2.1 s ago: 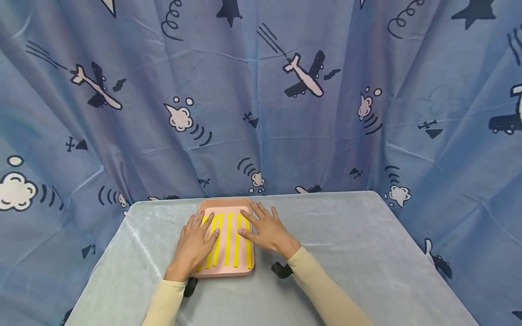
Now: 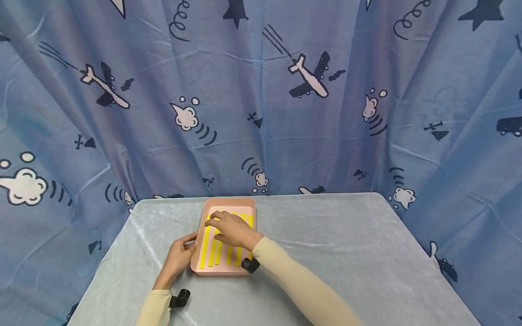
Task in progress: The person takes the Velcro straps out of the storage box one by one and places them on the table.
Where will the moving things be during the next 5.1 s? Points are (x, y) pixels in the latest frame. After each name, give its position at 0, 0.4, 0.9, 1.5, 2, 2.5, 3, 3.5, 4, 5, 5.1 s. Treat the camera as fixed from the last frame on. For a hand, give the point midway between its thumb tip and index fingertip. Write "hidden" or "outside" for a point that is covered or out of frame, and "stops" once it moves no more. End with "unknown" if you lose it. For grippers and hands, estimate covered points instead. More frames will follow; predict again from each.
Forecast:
yellow Velcro strap: (205, 242) (205, 242) (205, 242) (206, 239) (207, 241) (206, 240) (205, 240) (205, 241) (203, 241) (205, 230) (205, 230)
right hand: (219, 232) (216, 234) (214, 239) (216, 241) (217, 243) (216, 242) (217, 243) (215, 242) (211, 242) (223, 224) (224, 223)

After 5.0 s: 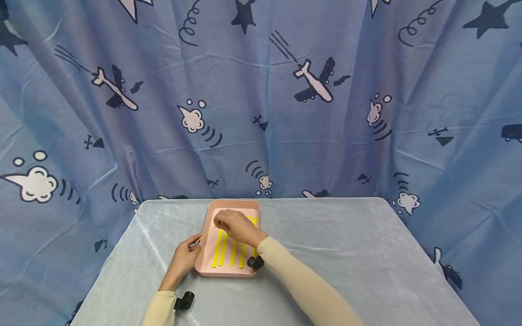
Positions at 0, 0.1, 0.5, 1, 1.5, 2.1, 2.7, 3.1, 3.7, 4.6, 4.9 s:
yellow Velcro strap: (219, 225) (220, 224) (228, 220) (242, 217) (256, 223) (273, 234) stops
right hand: (227, 226) (228, 224) (236, 215) (250, 209) (265, 213) (283, 226) (284, 229) (282, 229) (282, 230) (283, 226) (279, 227)

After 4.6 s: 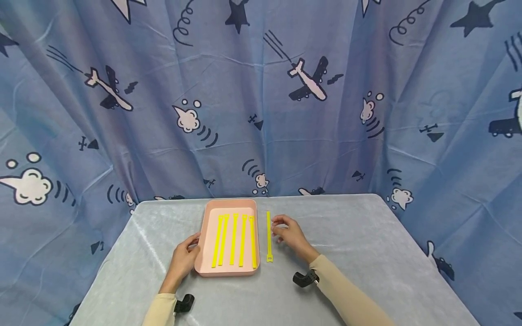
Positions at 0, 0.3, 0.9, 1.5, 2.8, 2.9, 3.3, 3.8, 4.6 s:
right hand: (280, 224) (275, 225) (260, 223) (240, 224) (224, 233) (225, 234) (225, 237) (221, 240) (218, 242)

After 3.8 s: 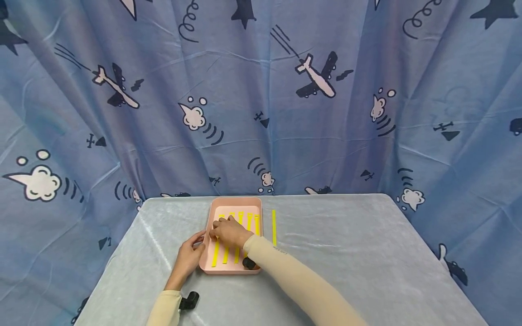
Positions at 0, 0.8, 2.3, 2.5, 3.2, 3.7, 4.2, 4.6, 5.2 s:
yellow Velcro strap: (217, 241) (217, 242) (216, 234) (217, 229) (223, 223) (235, 230) (244, 227) (255, 224) (273, 226)
right hand: (226, 239) (223, 241) (225, 232) (227, 230) (234, 224) (241, 222) (252, 218) (263, 215) (282, 216)

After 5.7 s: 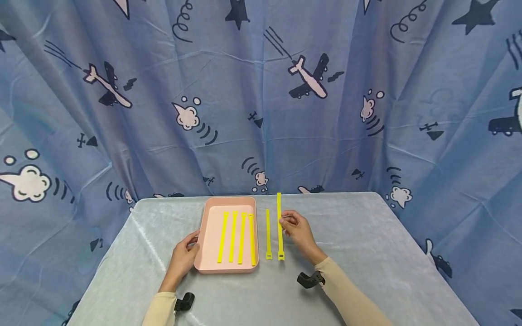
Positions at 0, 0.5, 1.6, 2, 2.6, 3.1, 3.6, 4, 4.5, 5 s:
right hand: (288, 217) (292, 220) (290, 226) (291, 226) (282, 227) (273, 224) (262, 219) (249, 219) (235, 220) (227, 224)

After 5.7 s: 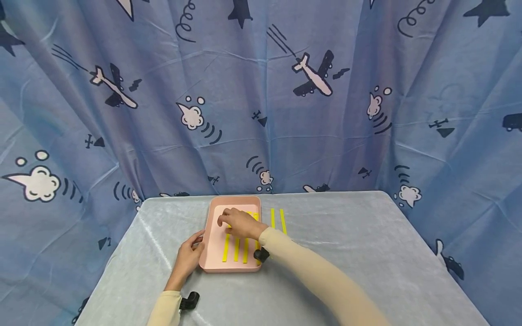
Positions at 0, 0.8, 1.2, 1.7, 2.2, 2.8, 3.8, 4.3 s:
yellow Velcro strap: (228, 237) (227, 238) (226, 238) (225, 239) (225, 239) (224, 240) (220, 236) (220, 230)

